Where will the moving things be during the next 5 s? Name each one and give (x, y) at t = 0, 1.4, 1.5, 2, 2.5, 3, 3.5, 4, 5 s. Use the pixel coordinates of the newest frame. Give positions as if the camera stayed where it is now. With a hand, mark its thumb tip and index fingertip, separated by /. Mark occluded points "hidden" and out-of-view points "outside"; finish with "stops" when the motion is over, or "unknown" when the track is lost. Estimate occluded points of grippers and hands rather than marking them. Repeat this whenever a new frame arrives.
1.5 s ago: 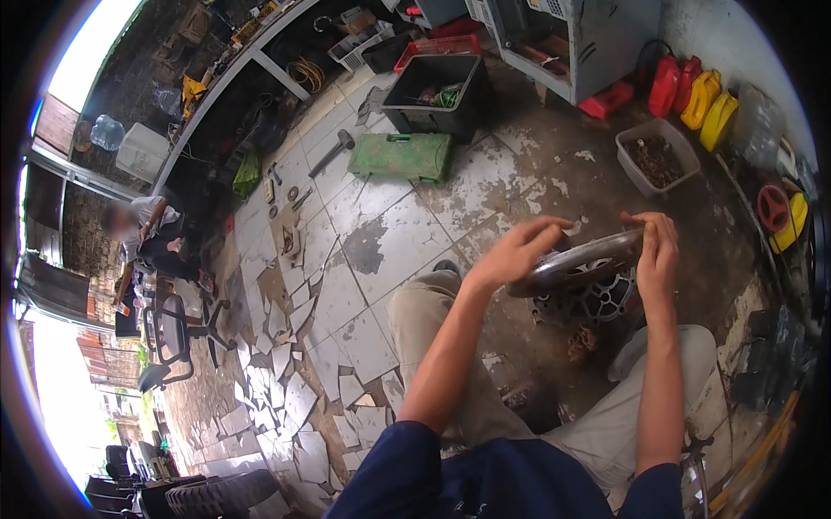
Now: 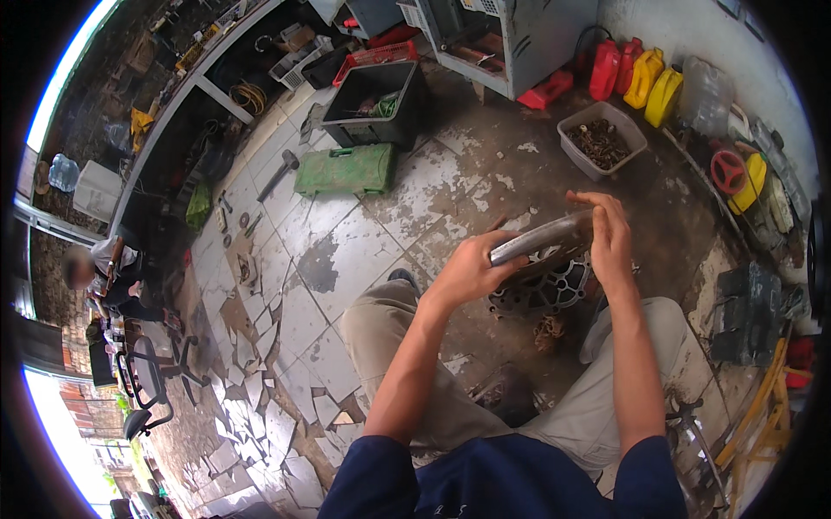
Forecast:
reddish-brown piece of sandpaper: (574, 197) (588, 195) (589, 195) (592, 197) (591, 197) (592, 201) (593, 203) (596, 200) (586, 195)
left hand: (522, 261)/(519, 237) (500, 275)/(498, 247) (502, 271)/(502, 246) (501, 265)/(496, 247) (505, 268)/(484, 208) (498, 269)/(454, 222) (502, 274)/(475, 216) (503, 273)/(507, 252) (524, 275)/(529, 233)
right hand: (593, 201)/(580, 197) (610, 198)/(590, 192) (609, 198)/(591, 193) (611, 198)/(600, 196) (608, 199)/(594, 196) (609, 197)/(593, 201) (610, 195)/(594, 199) (615, 197)/(601, 198) (603, 205)/(591, 195)

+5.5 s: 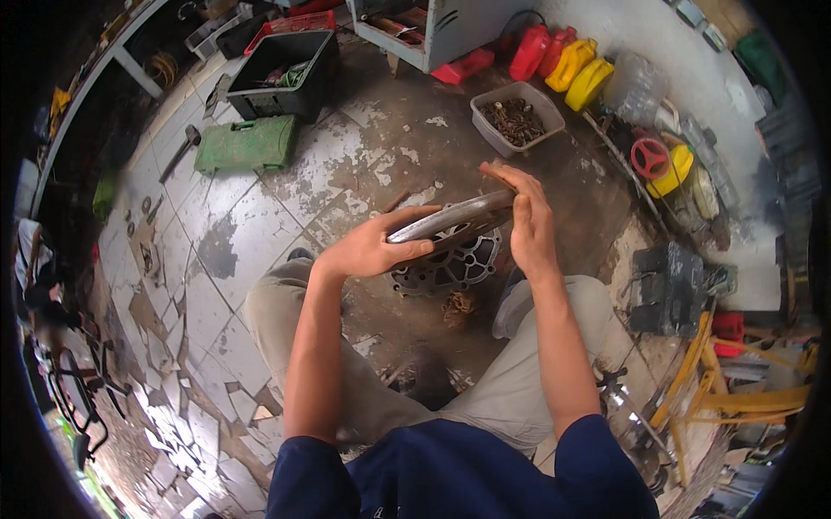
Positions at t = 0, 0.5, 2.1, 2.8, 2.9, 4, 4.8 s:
round metal flywheel: (454, 222) (455, 220) (468, 211) (427, 223) (426, 225) (443, 219) (442, 224)
reddish-brown piece of sandpaper: (490, 170) (497, 169) (513, 155) (470, 173) (468, 174) (494, 164) (493, 166)
left hand: (435, 246)/(430, 209) (441, 243)/(443, 204) (424, 238)/(414, 213) (396, 233)/(389, 201) (396, 231)/(389, 200) (421, 225)/(412, 214) (412, 215)/(403, 205)
right hand: (519, 186)/(495, 169) (529, 186)/(503, 168) (514, 164)/(516, 160) (482, 185)/(480, 174) (479, 188)/(477, 175) (501, 172)/(490, 167) (496, 172)/(490, 167)

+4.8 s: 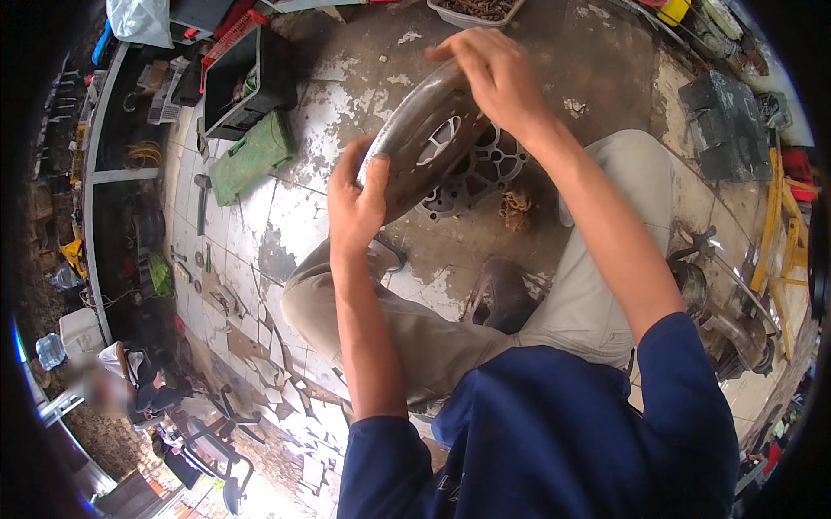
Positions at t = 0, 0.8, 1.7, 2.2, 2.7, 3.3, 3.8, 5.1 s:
round metal flywheel: (423, 140) (421, 138) (420, 136) (408, 159) (410, 152) (434, 153) (413, 149) (413, 149)
reddish-brown piece of sandpaper: (436, 53) (425, 60) (428, 39) (409, 54) (450, 42) (410, 65) (424, 51) (433, 37)
left hand: (379, 150)/(376, 142) (370, 148)/(366, 146) (363, 146)/(352, 143) (359, 159)/(353, 150) (360, 165)/(353, 154) (419, 121)/(405, 97) (380, 178)/(370, 162) (377, 192)/(361, 168)
right hand: (440, 58)/(437, 57) (443, 48)/(436, 47) (437, 53)/(434, 37) (421, 105)/(415, 77) (416, 93)/(415, 74) (418, 92)/(411, 69) (425, 72)/(416, 59) (448, 66)/(443, 47)

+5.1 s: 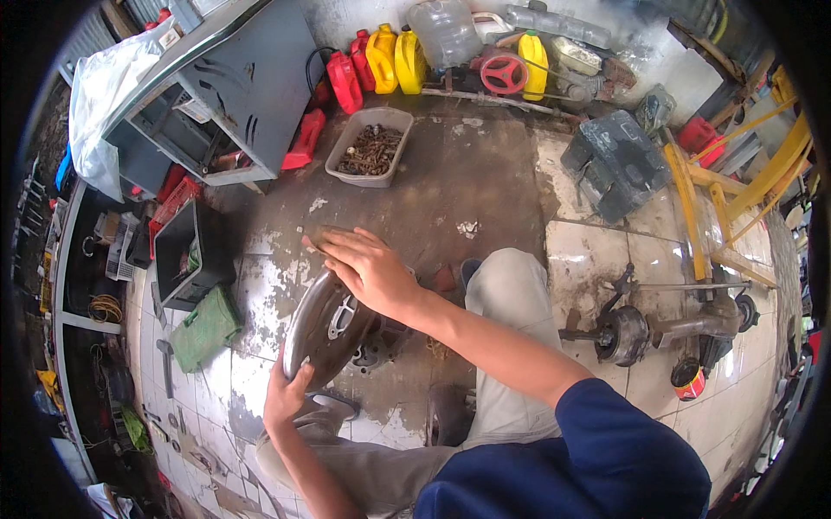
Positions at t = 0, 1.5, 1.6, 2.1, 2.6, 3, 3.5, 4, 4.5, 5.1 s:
round metal flywheel: (328, 324) (333, 319) (334, 317) (333, 315) (337, 314) (330, 317) (333, 321) (347, 300) (348, 287) (333, 316)
reddish-brown piece of sandpaper: (313, 241) (323, 242) (332, 234) (335, 232) (338, 232) (313, 246) (307, 257) (328, 220) (338, 202) (316, 237)
left hand: (308, 365)/(293, 346) (313, 353)/(307, 360) (311, 353)/(306, 360) (310, 352)/(306, 356) (314, 351)/(310, 355) (311, 345)/(304, 336) (321, 370)/(312, 364) (336, 334)/(318, 339) (329, 329)/(309, 305) (315, 332)/(298, 309)
right hand: (328, 264)/(323, 246) (347, 254)/(340, 239) (346, 255)/(339, 239) (349, 249)/(343, 233) (354, 245)/(349, 233) (337, 265)/(328, 248) (328, 271)/(321, 258) (348, 231)/(341, 219) (350, 215)/(345, 203) (324, 269)/(316, 252)

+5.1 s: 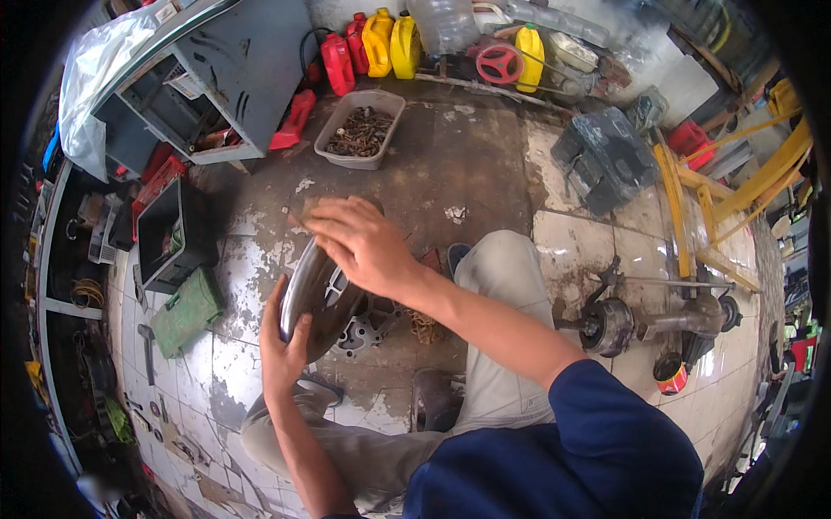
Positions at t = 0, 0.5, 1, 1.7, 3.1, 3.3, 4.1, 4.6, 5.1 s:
reddish-brown piece of sandpaper: (312, 209) (286, 245) (294, 226) (295, 232) (308, 221) (322, 208) stops
left hand: (304, 309)/(287, 285) (298, 319)/(290, 308) (298, 320)/(291, 307) (304, 325)/(298, 310) (305, 323)/(301, 315) stops
right hand: (318, 242)/(311, 224) (304, 276)/(290, 257) (315, 245)/(307, 229) (322, 240)/(313, 225) (333, 230)/(317, 214) (342, 220)/(329, 206) (341, 220)/(330, 208) (346, 216)/(338, 209) (345, 218)/(341, 209)

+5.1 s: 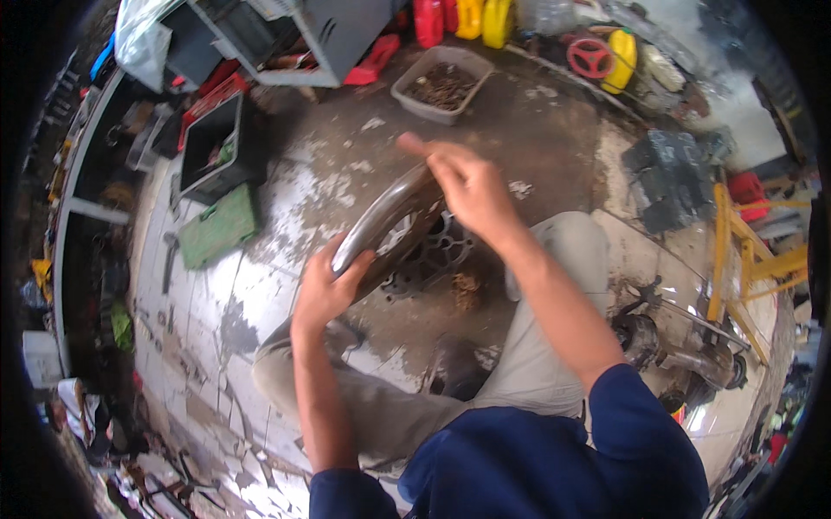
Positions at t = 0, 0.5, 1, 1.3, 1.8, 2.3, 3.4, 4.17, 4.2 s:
reddish-brown piece of sandpaper: (412, 143) (415, 143) (424, 140) (423, 142) (427, 140) (422, 139) (431, 139) stops
left hand: (369, 253)/(363, 247) (376, 251)/(365, 230) (378, 248)/(367, 230) (379, 249)/(368, 227) (370, 251)/(362, 235) (364, 248)/(357, 238) (361, 248)/(353, 238) (377, 269)/(364, 242) (375, 268)/(362, 240)
right hand: (437, 154)/(432, 145) (443, 152)/(436, 141) (447, 148)/(442, 140) (451, 151)/(446, 144) (452, 144)/(444, 142) (450, 146)/(439, 146) (441, 148)/(439, 144) (451, 161)/(447, 152) (448, 161)/(444, 151)

